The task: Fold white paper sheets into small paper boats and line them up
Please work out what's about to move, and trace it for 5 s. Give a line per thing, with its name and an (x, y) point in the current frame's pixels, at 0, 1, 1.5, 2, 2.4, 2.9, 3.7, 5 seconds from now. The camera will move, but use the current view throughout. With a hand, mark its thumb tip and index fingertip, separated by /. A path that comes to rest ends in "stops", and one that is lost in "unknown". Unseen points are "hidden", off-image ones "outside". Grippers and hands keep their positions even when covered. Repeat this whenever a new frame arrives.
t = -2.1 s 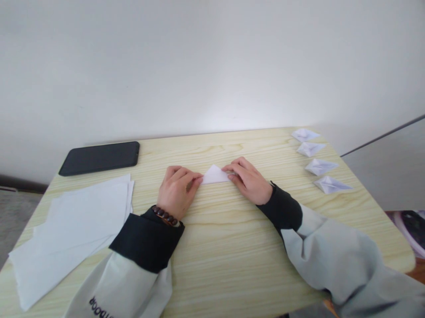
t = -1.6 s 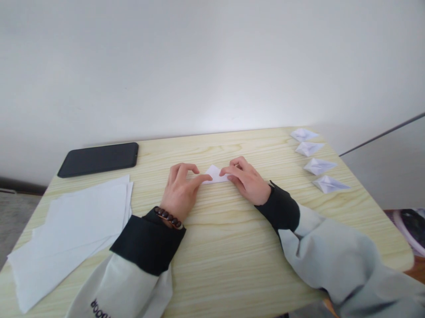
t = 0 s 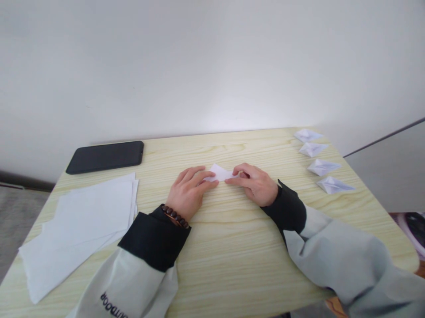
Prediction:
left hand: (203, 185)/(218, 185) (204, 185)/(218, 185) (205, 184)/(218, 183) (206, 184)/(221, 182) (207, 184)/(222, 181) (206, 184)/(220, 181) (201, 185)/(212, 185) (204, 179)/(200, 165)
right hand: (241, 180)/(227, 184) (255, 179)/(238, 182) (243, 182)/(229, 176) (234, 188)/(224, 182) (229, 190)/(221, 180) stops

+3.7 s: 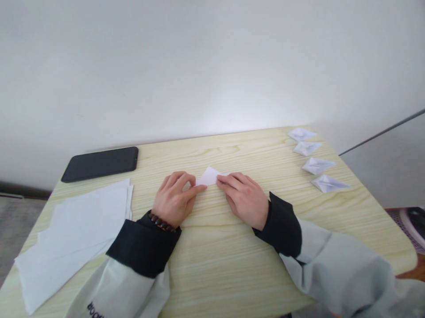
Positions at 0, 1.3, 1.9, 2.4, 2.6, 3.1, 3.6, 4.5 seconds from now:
left hand: (195, 189)/(206, 188) (198, 183)/(194, 169) (208, 181)/(204, 167) (204, 178)/(204, 178) (206, 179)/(205, 180) (208, 181)/(206, 181) (207, 180)/(208, 178) (208, 185)/(209, 175)
right hand: (225, 191)/(215, 185) (225, 191)/(215, 185) (224, 178)/(222, 176) (226, 179)/(222, 175) (226, 179)/(223, 177) (226, 181)/(228, 182) (226, 180)/(227, 178) (228, 177)/(219, 171)

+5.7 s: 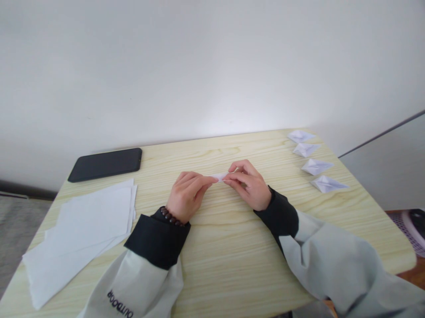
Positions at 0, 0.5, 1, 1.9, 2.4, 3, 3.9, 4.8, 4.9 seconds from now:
partly folded white paper: (218, 178) (218, 178) (214, 172) (213, 181) (212, 198) (211, 206) (211, 208) (210, 213) (210, 213)
left hand: (210, 184)/(216, 182) (211, 184)/(216, 181) (206, 179)/(202, 175) (214, 187)/(202, 198) (222, 191)/(219, 183) (220, 189)/(220, 192) (222, 190)/(220, 194) (223, 193)/(220, 198) (223, 193)/(221, 199)
right hand: (227, 181)/(224, 182) (227, 180)/(225, 182) (231, 175)/(225, 175) (230, 178)/(228, 176) (229, 183)/(226, 181) (229, 190)/(223, 191) (229, 192)/(224, 185) (228, 194)/(225, 201) (227, 194)/(226, 201)

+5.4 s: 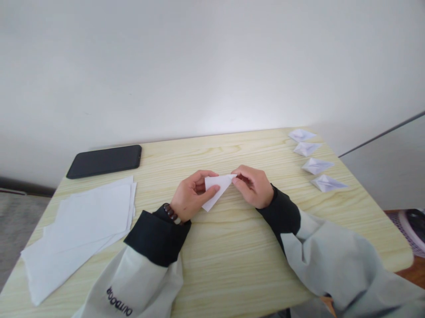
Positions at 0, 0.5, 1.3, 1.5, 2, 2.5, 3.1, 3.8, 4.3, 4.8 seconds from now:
partly folded white paper: (216, 187) (222, 175) (222, 178) (225, 180) (224, 178) (220, 180) (224, 178) (229, 180) stops
left hand: (223, 189)/(217, 177) (217, 186)/(210, 172) (216, 182)/(208, 179) (211, 176)/(211, 176) (213, 177)/(210, 176) (218, 183)/(215, 182) (214, 181)/(210, 176) (217, 183)/(214, 182) (217, 183)/(216, 180) (219, 185)/(217, 186)
right hand: (234, 178)/(232, 183) (233, 174)/(232, 174) (231, 183)/(234, 180) (230, 185)/(228, 180) (230, 183)/(222, 181) (230, 183)/(222, 183) (228, 181)/(226, 179) (229, 182)/(226, 180) (230, 182)/(226, 180) (226, 184)/(223, 182)

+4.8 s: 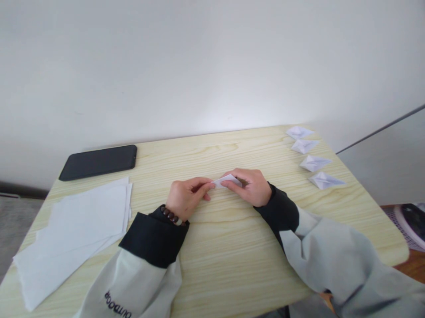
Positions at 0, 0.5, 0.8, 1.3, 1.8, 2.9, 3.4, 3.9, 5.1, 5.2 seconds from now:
partly folded white paper: (227, 180) (217, 168) (217, 169) (219, 170) (218, 171) (219, 179) (219, 177) (219, 176) (216, 182) (215, 183)
left hand: (216, 184)/(215, 185) (208, 174)/(204, 175) (208, 175)/(204, 177) (211, 178)/(212, 180) (211, 177)/(212, 181) (218, 191)/(213, 167) (219, 190)/(214, 168) (218, 190)/(212, 167) (210, 183)/(211, 169) (208, 182)/(211, 166)
right hand: (223, 183)/(220, 181) (233, 167)/(224, 168) (231, 169)/(224, 171) (232, 168)/(226, 173) (232, 168)/(226, 173) (224, 187)/(225, 169) (223, 187)/(224, 186) (227, 183)/(224, 185) (224, 180)/(222, 175) (224, 181)/(221, 175)

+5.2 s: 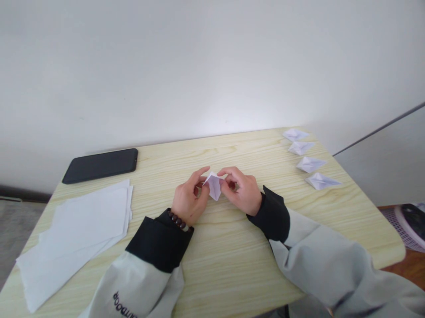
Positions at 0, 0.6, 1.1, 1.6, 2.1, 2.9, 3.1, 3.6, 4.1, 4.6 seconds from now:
partly folded white paper: (214, 185) (212, 183) (210, 189) (211, 191) (211, 191) (212, 184) (211, 185) (214, 189) (214, 189) (212, 195)
left hand: (207, 184)/(209, 169) (207, 187)/(209, 167) (210, 179)/(211, 177) (208, 177)/(208, 181) (210, 178)/(208, 180) (220, 195)/(217, 191) (220, 194)/(215, 194) (219, 194)/(218, 199) (214, 186)/(217, 200) (211, 180)/(211, 183)
right hand: (223, 183)/(219, 177) (227, 182)/(214, 181) (226, 186)/(211, 186) (226, 186)/(212, 186) (216, 190)/(221, 193) (220, 182)/(226, 196) (220, 183)/(230, 195) (221, 183)/(228, 193) (221, 182)/(228, 193) (219, 189)/(227, 198)

